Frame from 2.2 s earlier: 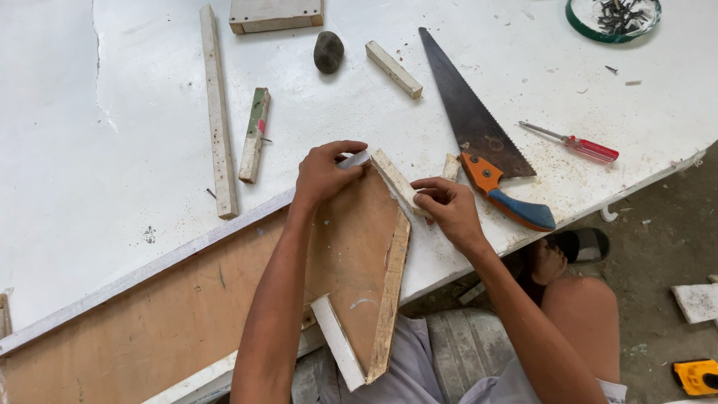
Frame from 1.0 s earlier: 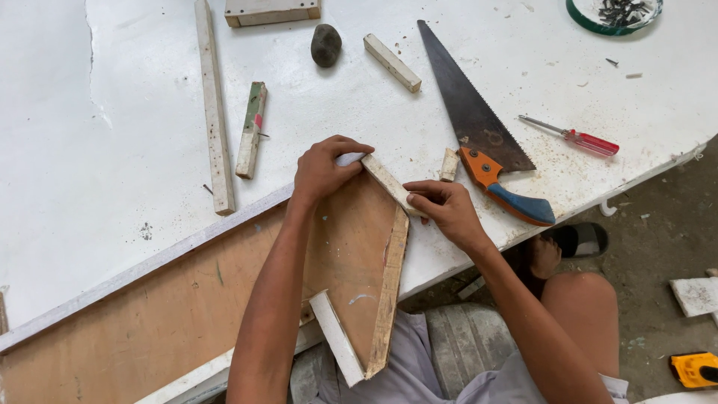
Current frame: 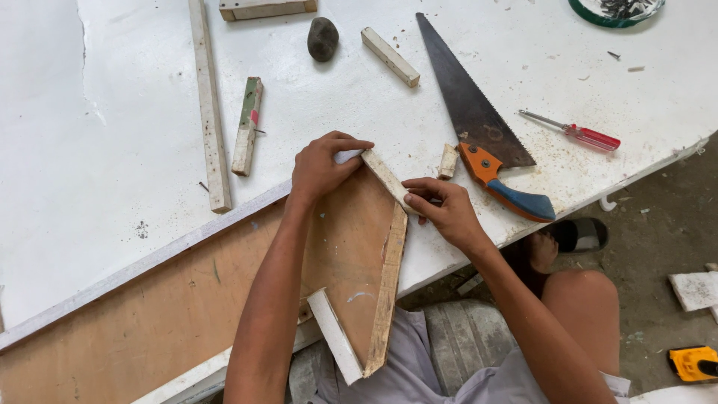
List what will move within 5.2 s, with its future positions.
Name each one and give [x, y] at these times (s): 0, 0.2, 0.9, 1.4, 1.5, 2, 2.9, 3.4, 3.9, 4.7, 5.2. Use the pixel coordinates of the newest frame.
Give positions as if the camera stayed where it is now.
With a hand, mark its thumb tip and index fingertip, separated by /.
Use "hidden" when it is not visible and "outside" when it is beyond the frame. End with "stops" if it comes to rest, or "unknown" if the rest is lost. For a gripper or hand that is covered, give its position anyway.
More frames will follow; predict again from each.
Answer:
hand saw with orange and blue handle: [479, 122] [479, 122] [479, 122] [479, 122] [479, 122] [479, 122] [482, 127] [484, 128] [484, 137] [518, 216] [507, 206]
short white wood strip with angled end: [388, 181] [388, 180] [386, 179] [388, 178] [387, 178] [390, 187] [401, 196] [404, 199] [421, 177] [478, 206] hidden
left hand: [360, 160]/[371, 143] [361, 159]/[372, 144] [362, 163]/[373, 145] [365, 165]/[374, 146] [365, 164]/[375, 146] [376, 186]/[400, 172] [390, 200]/[407, 183] [390, 203]/[407, 186] [410, 186]/[419, 168] [473, 230]/[465, 225] [474, 230]/[465, 222]
right hand: [405, 198]/[402, 183] [406, 198]/[402, 183] [405, 195]/[402, 182] [404, 194]/[401, 180] [404, 194]/[401, 180] [402, 197]/[400, 182] [467, 189]/[484, 179] [475, 188]/[486, 175] [476, 203]/[502, 191] [533, 301]/[509, 317] [523, 300]/[501, 316]

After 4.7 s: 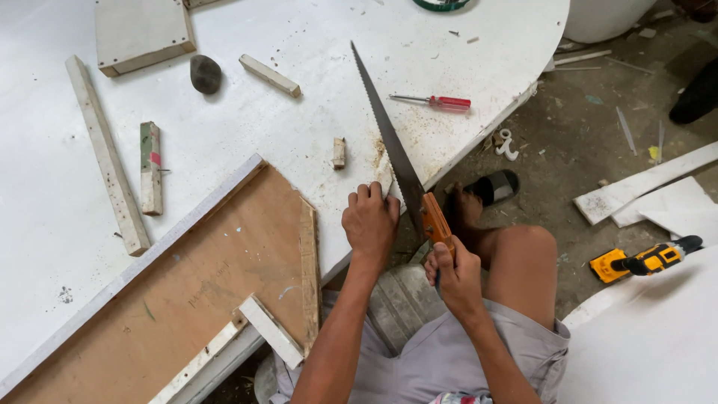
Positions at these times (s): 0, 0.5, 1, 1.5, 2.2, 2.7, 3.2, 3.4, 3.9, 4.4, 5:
hand saw with orange and blue handle: [404, 174] [394, 168] [394, 170] [402, 165] [405, 160] [403, 163] [403, 167] [405, 176] [405, 176] [404, 182] [410, 195]
short white wood strip with angled end: [385, 177] hidden hidden hidden [381, 216] [393, 205] [394, 205] [393, 204] [394, 203] hidden hidden
left hand: [387, 199]/[379, 197] [388, 200]/[379, 194] [390, 199]/[379, 195] [383, 189]/[382, 185] [383, 190]/[387, 185] [383, 186]/[386, 183] stops
right hand: [440, 241]/[430, 262] [433, 243]/[424, 263] [430, 244]/[424, 267] [426, 233]/[417, 263] [425, 230]/[416, 259] [424, 241]/[412, 260] [425, 244]/[411, 261] [426, 254]/[424, 279] [425, 252]/[429, 275] [425, 259]/[426, 279] [430, 273]/[429, 305]

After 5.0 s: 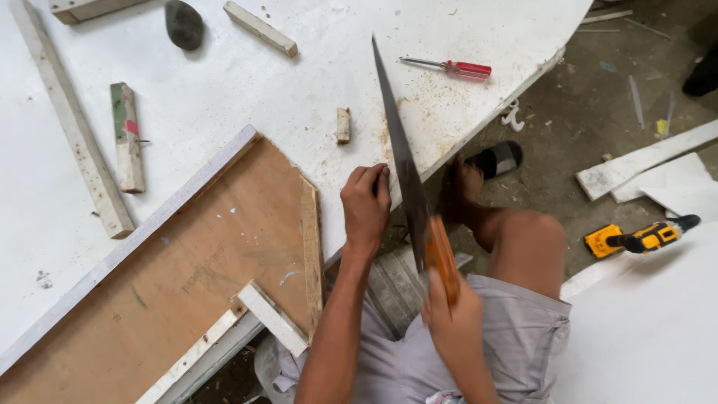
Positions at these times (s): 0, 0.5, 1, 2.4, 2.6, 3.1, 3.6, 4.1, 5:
hand saw with orange and blue handle: [412, 191] [391, 150] [405, 190] [395, 156] [433, 248] [400, 159] [389, 150] [402, 186] [394, 145]
short white wood strip with angled end: hidden [390, 195] hidden hidden hidden [400, 203] stops
left hand: [383, 173]/[385, 169] [378, 175]/[379, 168] [379, 172]/[381, 167] [386, 177]/[389, 183] stops
right hand: [430, 274]/[427, 306] [411, 214]/[408, 244] [426, 264]/[437, 220] [412, 219]/[415, 168] [457, 322]/[466, 276] [425, 221]/[433, 175] [412, 213]/[417, 164] [428, 253]/[437, 209] [419, 195]/[425, 146]

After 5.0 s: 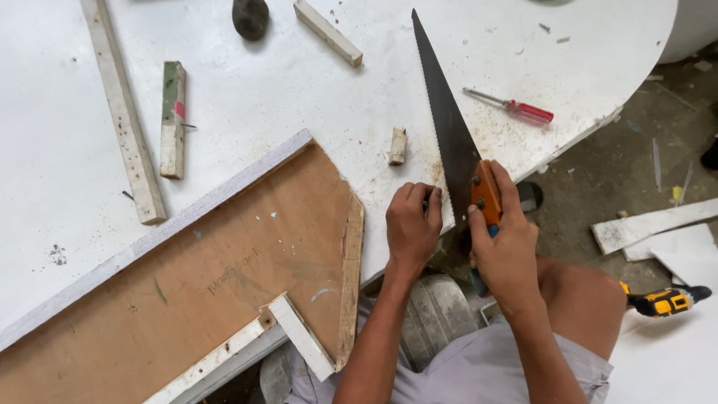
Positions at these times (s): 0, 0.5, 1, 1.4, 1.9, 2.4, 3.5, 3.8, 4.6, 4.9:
hand saw with orange and blue handle: [459, 154] [466, 154] [484, 295] [465, 159] [473, 234] [494, 311] [488, 283] [470, 194] [472, 227] [474, 241]
left hand: [436, 187]/[437, 195] [428, 177]/[424, 180] [436, 191]/[435, 190] [438, 192]/[436, 190] [440, 203]/[441, 194] stops
right hand: [476, 208]/[491, 160] [482, 208]/[497, 161] [503, 369]/[525, 327] [476, 226]/[494, 181] [489, 302]/[505, 265] [510, 372]/[526, 330] [526, 353]/[523, 322] [490, 264]/[509, 218] [490, 303]/[507, 257] [493, 315]/[510, 270]

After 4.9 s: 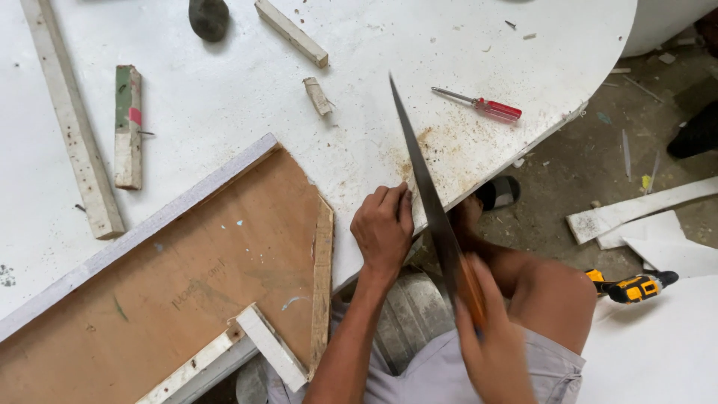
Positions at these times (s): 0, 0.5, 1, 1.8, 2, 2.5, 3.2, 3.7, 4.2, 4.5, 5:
hand saw with orange and blue handle: [441, 232] [462, 284] [460, 299] [434, 195] [436, 188] [428, 173] [425, 167] [434, 166] [437, 166] [420, 158] [421, 165]
right hand: [461, 304]/[476, 259] [476, 350]/[492, 303] [480, 365]/[495, 320] [452, 266]/[465, 222] [457, 264]/[469, 217] [441, 236]/[452, 184] [443, 224]/[448, 169] [452, 224]/[471, 169] [443, 234]/[464, 183] [420, 243]/[429, 206] [422, 248]/[434, 206]

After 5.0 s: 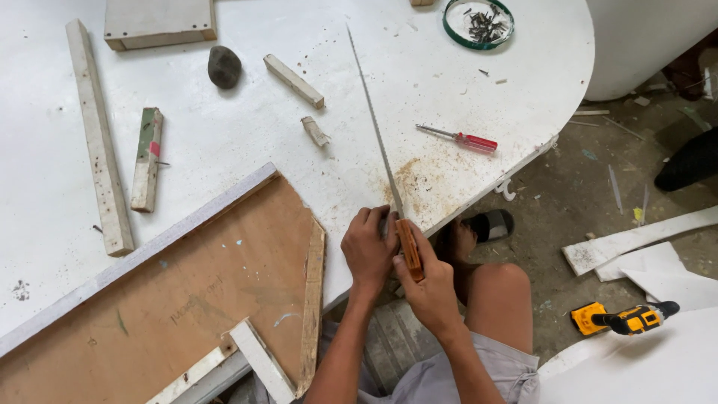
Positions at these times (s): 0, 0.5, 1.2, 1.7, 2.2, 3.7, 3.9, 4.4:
hand saw with orange and blue handle: [394, 185] [407, 181] [434, 294] [452, 329] [400, 200] [429, 259] [420, 240] [394, 187]
left hand: [393, 214]/[389, 209] [389, 212]/[389, 208] [390, 199]/[385, 205] [394, 210]/[389, 222] stops
right hand: [396, 259]/[407, 222] [423, 246]/[429, 213] [447, 361]/[449, 324] [471, 392]/[478, 338] [422, 240]/[420, 203] [459, 327]/[463, 282] [447, 301]/[451, 257] [414, 230]/[414, 193]

